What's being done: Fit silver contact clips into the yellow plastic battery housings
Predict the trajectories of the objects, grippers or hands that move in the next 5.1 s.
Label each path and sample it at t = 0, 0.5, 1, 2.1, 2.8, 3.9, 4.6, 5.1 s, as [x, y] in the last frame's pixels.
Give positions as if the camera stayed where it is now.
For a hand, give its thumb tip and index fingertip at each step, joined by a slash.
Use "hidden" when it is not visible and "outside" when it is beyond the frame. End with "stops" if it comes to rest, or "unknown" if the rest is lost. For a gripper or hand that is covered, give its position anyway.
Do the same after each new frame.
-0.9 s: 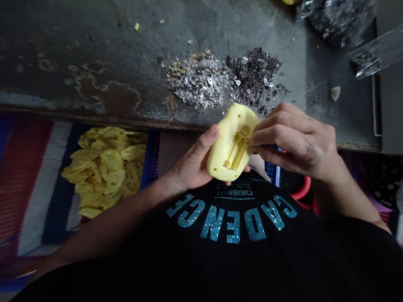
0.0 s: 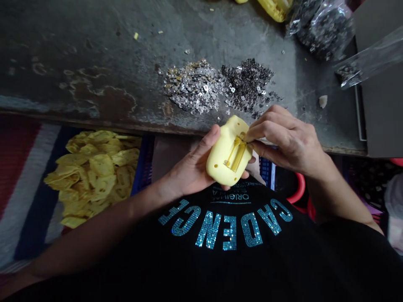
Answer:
yellow plastic battery housing: [229, 152] [229, 153] [226, 152] [241, 142] [173, 119] [188, 129] [193, 130] [207, 145]
small silver contact clip: hidden hidden hidden hidden [228, 112] [230, 131] [230, 138] [224, 135]
left hand: [220, 127]/[248, 140] [223, 128]/[248, 142] [217, 124]/[245, 138] [237, 169]/[239, 139] [148, 123]/[181, 108] [157, 111]/[205, 124] [163, 118]/[209, 128] [195, 128]/[224, 137]
right hand: [249, 146]/[246, 144] [246, 149]/[239, 146] [251, 146]/[244, 144] [242, 149]/[249, 120] [232, 114]/[231, 115] [235, 132]/[231, 130] [230, 139]/[232, 137] [225, 139]/[230, 140]

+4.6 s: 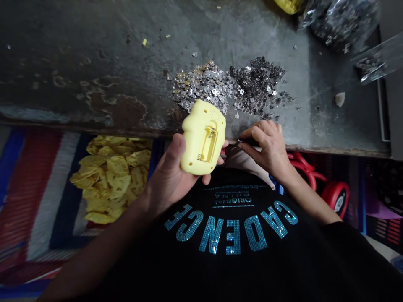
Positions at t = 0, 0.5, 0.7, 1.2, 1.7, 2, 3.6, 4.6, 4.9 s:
yellow plastic battery housing: [203, 138] [217, 152] [222, 159] [225, 159] [223, 156] [223, 154] hidden hidden hidden
yellow plastic battery housing: hidden hidden hidden hidden hidden hidden outside [244, 152] [236, 161]
small silver contact clip: [239, 141] [236, 143] [232, 141] [232, 145] [230, 143] hidden hidden hidden hidden
left hand: [173, 128]/[219, 134] [206, 137]/[234, 142] [209, 140]/[237, 144] [213, 136]/[241, 144] [209, 135]/[239, 142] [214, 146]/[231, 135] [127, 135]/[131, 125] [215, 124]/[244, 132] [229, 135]/[248, 146]
right hand: [239, 142]/[241, 140] [237, 147]/[241, 147] [232, 142]/[231, 143] [229, 148]/[234, 143] [237, 137]/[240, 140] [235, 147]/[234, 133] outside [272, 153]/[266, 136] [267, 152]/[263, 137]

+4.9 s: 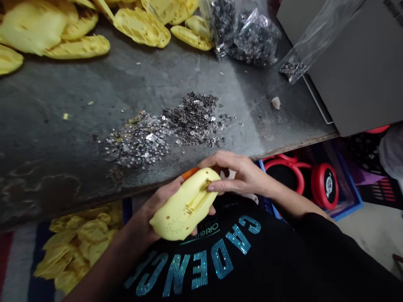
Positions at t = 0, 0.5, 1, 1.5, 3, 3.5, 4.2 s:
yellow plastic battery housing: [186, 204] [166, 198] [167, 195] [178, 192] [181, 213] [184, 212] [178, 216]
small silver contact clip: hidden hidden hidden [232, 144] [199, 178] [198, 181] [197, 186]
left hand: [175, 178]/[205, 177] [142, 171]/[192, 172] [147, 169]/[194, 170] [161, 165]/[204, 168] [168, 183]/[202, 182] [169, 187]/[203, 170] [157, 191]/[202, 184]
right hand: [208, 187]/[206, 170] [228, 136]/[229, 138] [223, 126]/[225, 127] [233, 145]/[234, 145] [204, 183]/[201, 184] [204, 189]/[198, 190] [203, 189]/[189, 183]

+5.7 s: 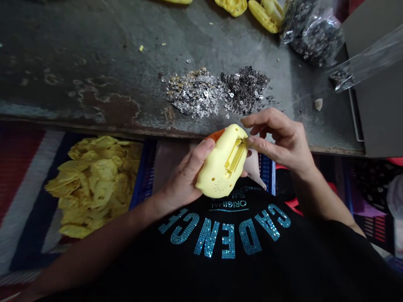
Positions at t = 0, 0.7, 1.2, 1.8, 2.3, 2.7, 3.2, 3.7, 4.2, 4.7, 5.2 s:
yellow plastic battery housing: [223, 162] [228, 165] [237, 168] [222, 151] [210, 137] [214, 131] [222, 140] [220, 148] [222, 147] [225, 146] [218, 154]
small silver contact clip: [242, 141] hidden hidden hidden [219, 162] [216, 151] [219, 158] hidden hidden hidden hidden
small silver contact clip: hidden hidden hidden hidden hidden [269, 112] [241, 131] [231, 134] [234, 137] hidden hidden
left hand: [218, 135]/[240, 139] [234, 161]/[233, 133] [237, 173]/[241, 150] unknown
right hand: [244, 142]/[241, 127] [239, 147]/[234, 137] [248, 151]/[247, 140] [242, 151]/[239, 142] [271, 115]/[269, 114] [270, 115]/[271, 114] [246, 136]/[242, 135] [239, 144]/[229, 138] [247, 139]/[237, 135] [228, 148]/[231, 118] [226, 154]/[225, 122]

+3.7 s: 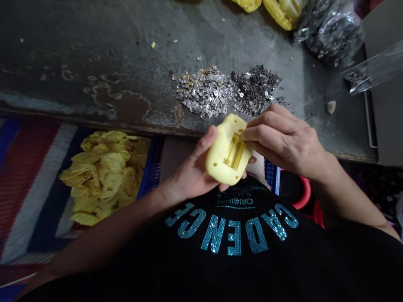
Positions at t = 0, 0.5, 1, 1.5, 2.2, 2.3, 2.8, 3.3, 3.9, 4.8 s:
yellow plastic battery housing: [229, 150] [231, 149] [233, 147] [227, 156] [189, 140] [197, 144] [218, 155] [224, 158] [225, 156] [228, 120]
small silver contact clip: hidden hidden hidden hidden hidden [227, 113] [231, 137] [229, 142] [230, 140] hidden
left hand: [220, 126]/[250, 135] [222, 125]/[252, 135] [226, 156]/[231, 142] [225, 159]/[228, 137] [170, 130]/[199, 124] [179, 134]/[205, 124] [198, 136]/[237, 137] [203, 140]/[235, 139] [205, 140]/[236, 137] [233, 114]/[224, 98]
right hand: [249, 147]/[239, 140] [257, 142]/[247, 138] [237, 150]/[242, 119] [234, 156]/[235, 123] [231, 109]/[232, 116] [229, 116]/[231, 120] [232, 141]/[236, 143] [231, 144]/[235, 147] [238, 137]/[235, 136] [269, 127]/[264, 128]

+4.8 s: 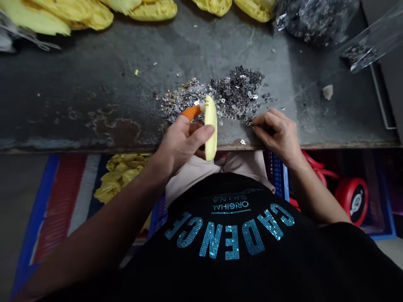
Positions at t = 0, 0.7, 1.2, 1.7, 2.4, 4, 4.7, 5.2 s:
yellow plastic battery housing: [210, 128] [195, 157] [212, 168] [214, 171] [214, 169] [173, 156] hidden hidden
yellow plastic battery housing: hidden hidden hidden hidden hidden hidden outside [204, 100]
small silver contact clip: [242, 142] [243, 144] [229, 146] [217, 154] [219, 154] hidden hidden hidden
left hand: [210, 123]/[205, 107] [179, 155]/[200, 141] [188, 155]/[226, 150] [191, 157]/[233, 149] [192, 158]/[234, 150] unknown
right hand: [257, 127]/[252, 129] [244, 142]/[246, 144] [230, 149]/[236, 150] [221, 155]/[224, 156] [226, 159]/[221, 156] [184, 153]/[160, 122] outside [230, 118]/[218, 105]

